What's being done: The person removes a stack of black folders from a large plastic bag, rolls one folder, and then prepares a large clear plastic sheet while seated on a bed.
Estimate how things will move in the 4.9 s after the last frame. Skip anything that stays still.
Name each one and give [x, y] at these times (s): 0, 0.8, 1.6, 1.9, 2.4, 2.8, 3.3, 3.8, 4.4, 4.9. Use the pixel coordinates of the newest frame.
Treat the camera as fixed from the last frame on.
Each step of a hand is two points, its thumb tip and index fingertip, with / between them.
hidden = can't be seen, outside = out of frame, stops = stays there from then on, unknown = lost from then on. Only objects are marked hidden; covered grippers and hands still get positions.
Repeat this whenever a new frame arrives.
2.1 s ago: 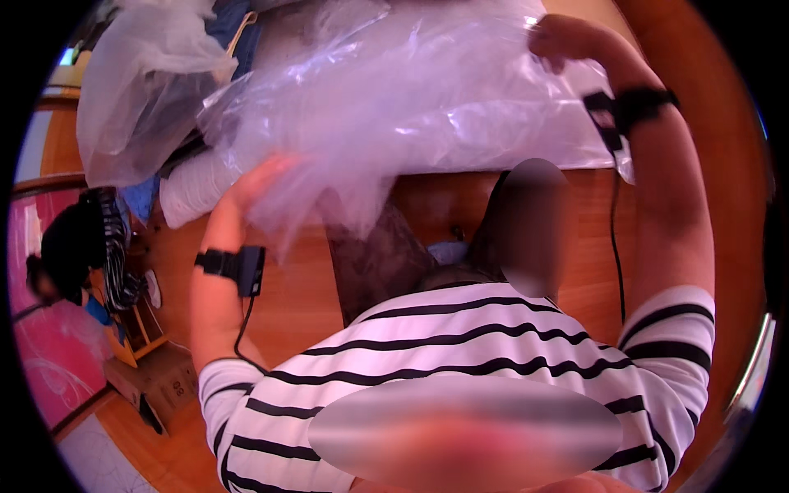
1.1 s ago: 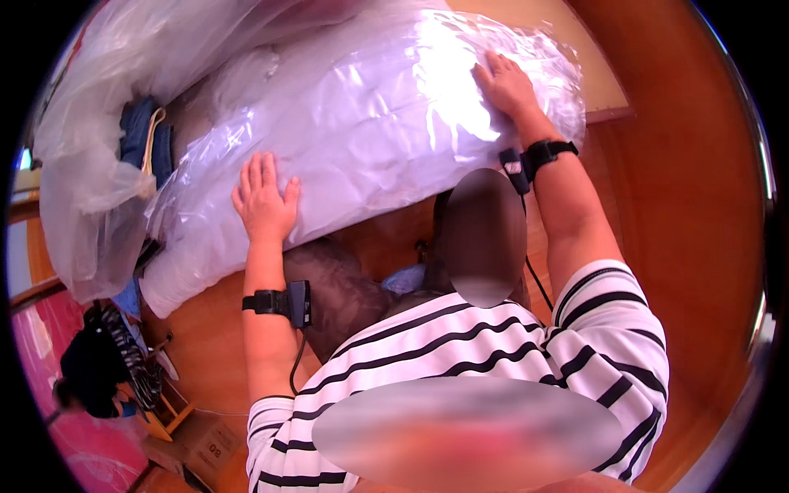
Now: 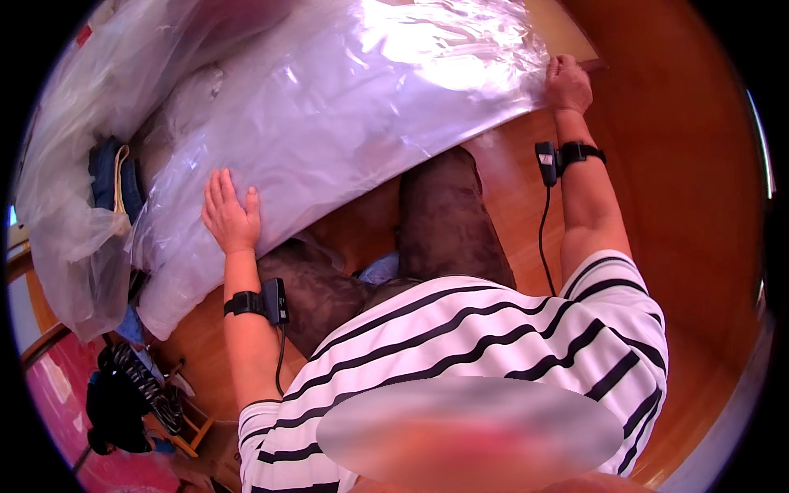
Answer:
large clear plastic sheet: [339, 111] [278, 159] [262, 200] [287, 232] [285, 234] [305, 205] [292, 214] [292, 207] [284, 213] [269, 229]
left hand: [249, 191]/[224, 172] [181, 211]/[154, 211] [189, 287]/[184, 278] [241, 313]/[233, 314] [214, 298]/[226, 290] [281, 292]/[284, 273] [243, 249]/[233, 233] [206, 231]/[203, 219] [229, 252]/[233, 234] [182, 276]/[159, 252]
right hand: [543, 59]/[551, 59] [349, 125]/[331, 88] [379, 156]/[355, 149] [408, 190]/[386, 183] [405, 189]/[383, 184] [410, 198]/[382, 192] [326, 172]/[299, 142] [332, 175]/[304, 145] stops

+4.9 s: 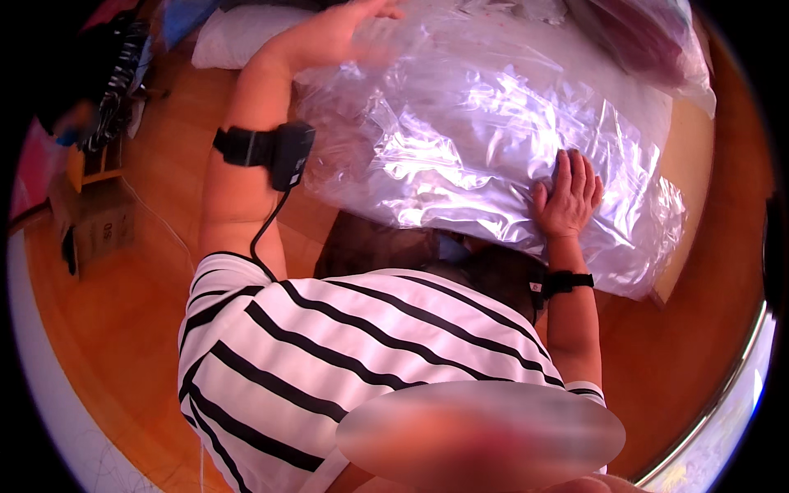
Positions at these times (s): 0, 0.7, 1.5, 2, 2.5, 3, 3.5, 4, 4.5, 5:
large clear plastic sheet: [493, 148] [471, 137] [474, 166] [479, 155] [466, 156] [463, 156] [474, 158] [469, 145] [484, 157] [523, 174]
left hand: [380, 53]/[398, 13] [316, 13]/outside [411, 183]/[412, 167] [335, 54]/[339, 44] [310, 26]/[313, 21] [328, 41]/[332, 26] [363, 170]/[384, 118] [305, 46]/[305, 44] [407, 86]/[411, 54] [341, 92]/[320, 63]
right hand: [541, 183]/[562, 152] [544, 181]/[564, 150] [517, 146]/[510, 114] [521, 147]/[515, 116] [520, 148]/[514, 117] [512, 140]/[513, 112] [491, 44]/[504, 42] [499, 117]/[503, 81] [502, 148]/[514, 111] [526, 187]/[550, 154]

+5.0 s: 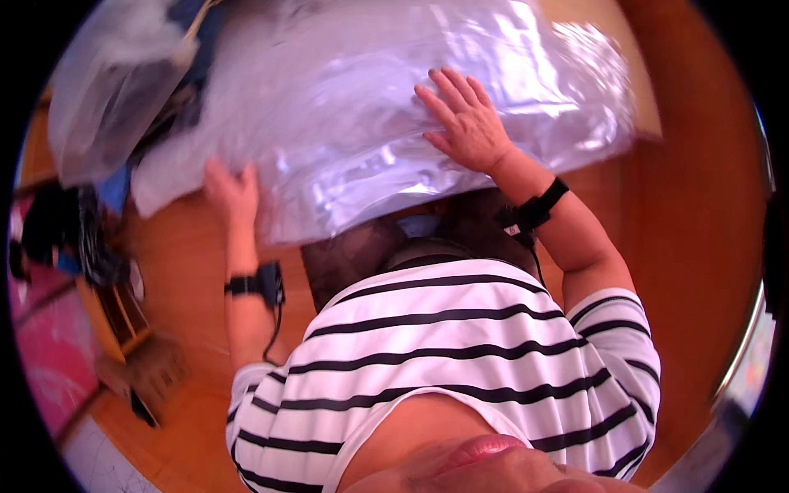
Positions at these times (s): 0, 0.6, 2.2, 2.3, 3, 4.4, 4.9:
large clear plastic sheet: [425, 123] [438, 124] [427, 127] [428, 132] [557, 102] [544, 106] [508, 69]
left hand: [250, 165]/[221, 155] [263, 225]/[251, 210] [250, 258]/[254, 226] [245, 262]/[250, 226] [506, 127]/[517, 85] [507, 125]/[506, 122] [424, 62]/[419, 62]
right hand: [432, 131]/[425, 89] [578, 145]/[575, 140] [457, 127]/[457, 85] [453, 127]/[453, 86] [491, 141]/[488, 113] [591, 152]/[593, 143] [582, 134]/[576, 117]

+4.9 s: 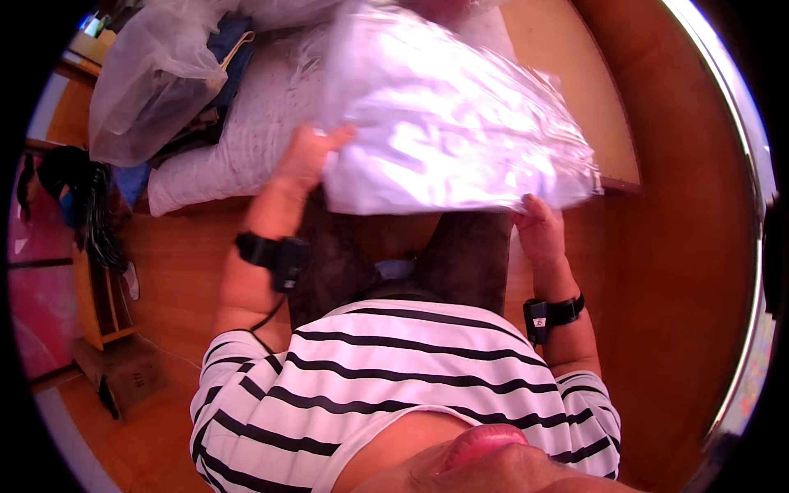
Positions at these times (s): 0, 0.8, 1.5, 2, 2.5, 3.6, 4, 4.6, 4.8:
large clear plastic sheet: [444, 129] [376, 142] [369, 136] [370, 146] [363, 142] [330, 127] [336, 141] [318, 133] [327, 141]
left hand: [354, 127]/[358, 127] [306, 191]/[288, 162] [301, 196]/[285, 166] [296, 199]/[282, 167] [275, 177]/[264, 174] [263, 177]/[259, 174] [254, 179]/[253, 173] [249, 188]/[244, 177] [252, 190]/[245, 181]
right hand: [531, 195]/[528, 177] [468, 193]/[472, 190] [449, 196]/[441, 191] [444, 201]/[436, 189] [463, 190]/[457, 178] [454, 160]/[447, 149] [448, 203]/[446, 202] [347, 160]/[348, 113] [354, 177]/[361, 135]

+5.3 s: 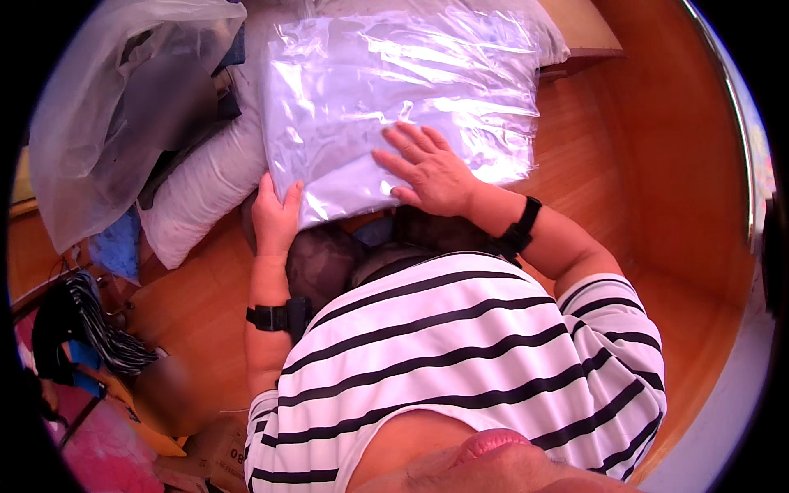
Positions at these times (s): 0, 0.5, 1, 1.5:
large clear plastic sheet: [397, 111] [386, 106] [379, 101] [397, 98]
left hand: [299, 182]/[283, 172] [310, 182]/[294, 172] [316, 176]/[295, 174] [308, 162]/[304, 151]
right hand: [397, 186]/[385, 146] [441, 166]/[433, 122] [480, 63]/[494, 34] [512, 108]/[504, 104]

